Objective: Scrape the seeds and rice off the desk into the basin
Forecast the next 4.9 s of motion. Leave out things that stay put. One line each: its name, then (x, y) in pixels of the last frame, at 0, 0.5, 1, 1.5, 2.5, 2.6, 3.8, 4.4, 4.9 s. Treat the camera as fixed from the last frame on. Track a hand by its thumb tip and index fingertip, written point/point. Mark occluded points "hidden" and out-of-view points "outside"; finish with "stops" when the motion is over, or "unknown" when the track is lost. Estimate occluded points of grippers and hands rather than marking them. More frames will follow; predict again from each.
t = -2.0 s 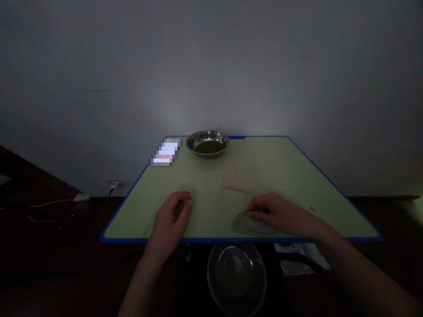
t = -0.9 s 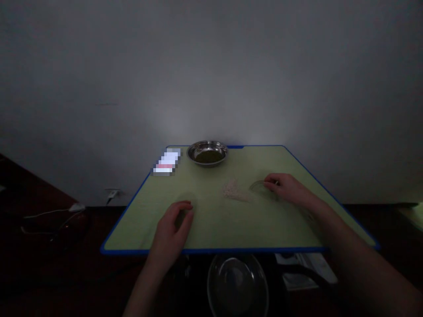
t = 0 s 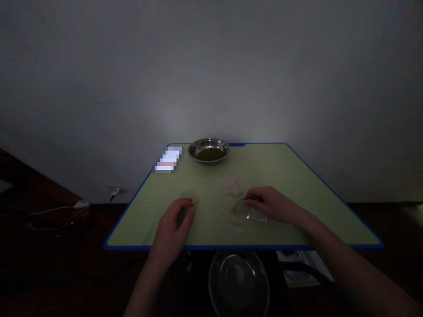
clear plastic protractor: (249, 210) (241, 221) (239, 222) (241, 228) (245, 233) (245, 235) (237, 233) (255, 224) (243, 201)
right hand: (247, 202)/(246, 207) (238, 213)/(238, 217) (234, 214)/(233, 217) (234, 218)/(231, 221) (240, 224)/(241, 231) (240, 225)/(241, 232) (232, 224)/(233, 230) (252, 217)/(253, 223) (242, 195)/(242, 199)

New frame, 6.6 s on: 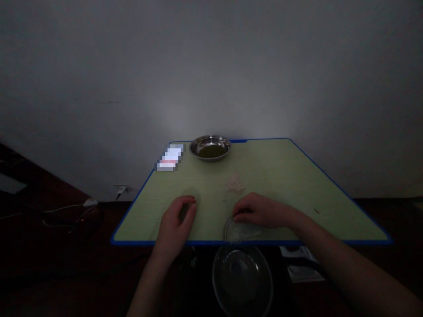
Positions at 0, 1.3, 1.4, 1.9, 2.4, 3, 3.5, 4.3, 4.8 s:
clear plastic protractor: (243, 229) (261, 226) (263, 217) (264, 214) (264, 211) (265, 179) (241, 167) (233, 184) (242, 200)
right hand: (234, 220)/(234, 224) (264, 220)/(262, 225) (268, 215)/(266, 220) (270, 212)/(267, 217) (269, 210)/(265, 216) (271, 177)/(266, 181) (244, 161)/(243, 166) (235, 179)/(232, 181) (245, 197)/(244, 200)

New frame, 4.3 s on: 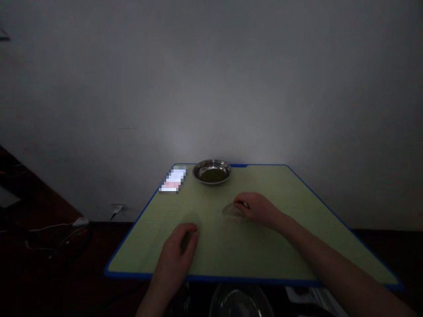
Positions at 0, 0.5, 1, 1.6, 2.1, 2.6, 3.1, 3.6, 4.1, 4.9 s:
clear plastic protractor: (236, 210) (244, 229) (229, 218) (251, 238) (265, 220) (236, 220) (234, 228) (241, 232) (256, 218) (254, 240)
pile of white rice grains: (235, 215) (237, 215) (238, 213) (238, 210) (238, 210) (238, 210) (240, 237) (241, 242) (238, 209) (238, 209)
right hand: (237, 205)/(235, 208) (248, 226)/(247, 229) (230, 217)/(231, 219) (262, 237)/(255, 241) (267, 214)/(263, 217) (237, 214)/(233, 215) (229, 219)/(225, 221) (239, 224)/(236, 230) (254, 212)/(253, 217) (252, 232)/(252, 237)

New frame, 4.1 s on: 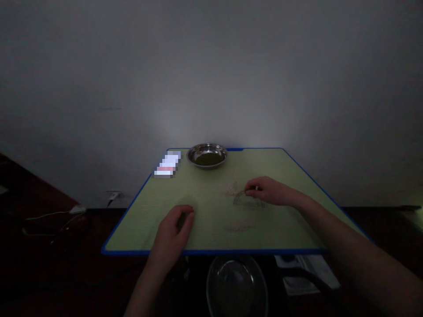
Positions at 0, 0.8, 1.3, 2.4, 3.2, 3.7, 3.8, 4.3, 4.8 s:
clear plastic protractor: (249, 198) (246, 218) (243, 229) (247, 238) (247, 245) (247, 207) (242, 209) (237, 204) (229, 223)
right hand: (247, 193)/(246, 197) (245, 210)/(244, 215) (241, 219)/(240, 224) (243, 227)/(243, 234) (246, 237)/(245, 243) (248, 202)/(247, 206) (242, 202)/(241, 206) (237, 198)/(238, 202) (224, 216)/(222, 219)

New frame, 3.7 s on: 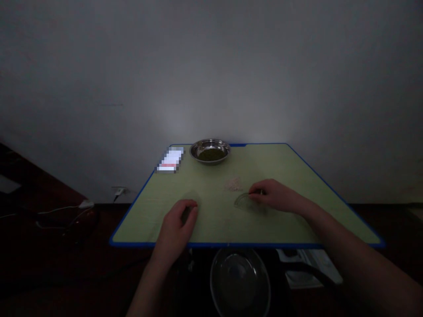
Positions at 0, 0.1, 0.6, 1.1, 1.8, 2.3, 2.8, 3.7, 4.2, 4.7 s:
clear plastic protractor: (251, 202) (245, 203) (240, 199) (232, 217) (240, 231) (248, 215) (255, 173) (247, 188) (253, 204) (279, 209)
pile of white rice grains: (234, 185) (234, 185) (234, 185) (234, 185) (234, 185) (234, 185) (234, 185) (235, 193) (241, 203) (240, 205)
right hand: (251, 196)/(250, 200) (245, 197)/(244, 201) (240, 193)/(241, 197) (227, 210)/(226, 214) (235, 223)/(234, 227) (247, 211)/(247, 216) (255, 169)/(257, 175) (245, 182)/(246, 187) (253, 198)/(252, 202) (278, 201)/(278, 209)

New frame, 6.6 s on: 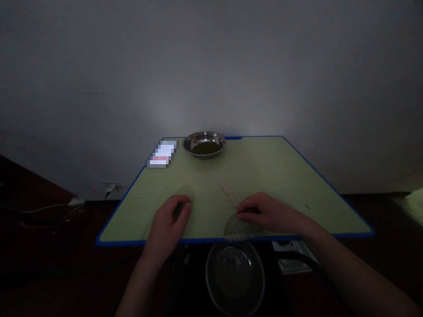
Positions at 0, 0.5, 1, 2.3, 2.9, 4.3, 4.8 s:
clear plastic protractor: (244, 225) (244, 225) (265, 217) (251, 198) (246, 215) (251, 222) (245, 222)
pile of white rice grains: (227, 191) (227, 191) (227, 191) (233, 199) (230, 201) (226, 190) (226, 190)
right hand: (239, 217)/(240, 224) (242, 214)/(241, 220) (263, 207)/(263, 213) (251, 191)/(250, 198) (243, 207)/(243, 214) (247, 212)/(247, 219) (241, 212)/(241, 218)

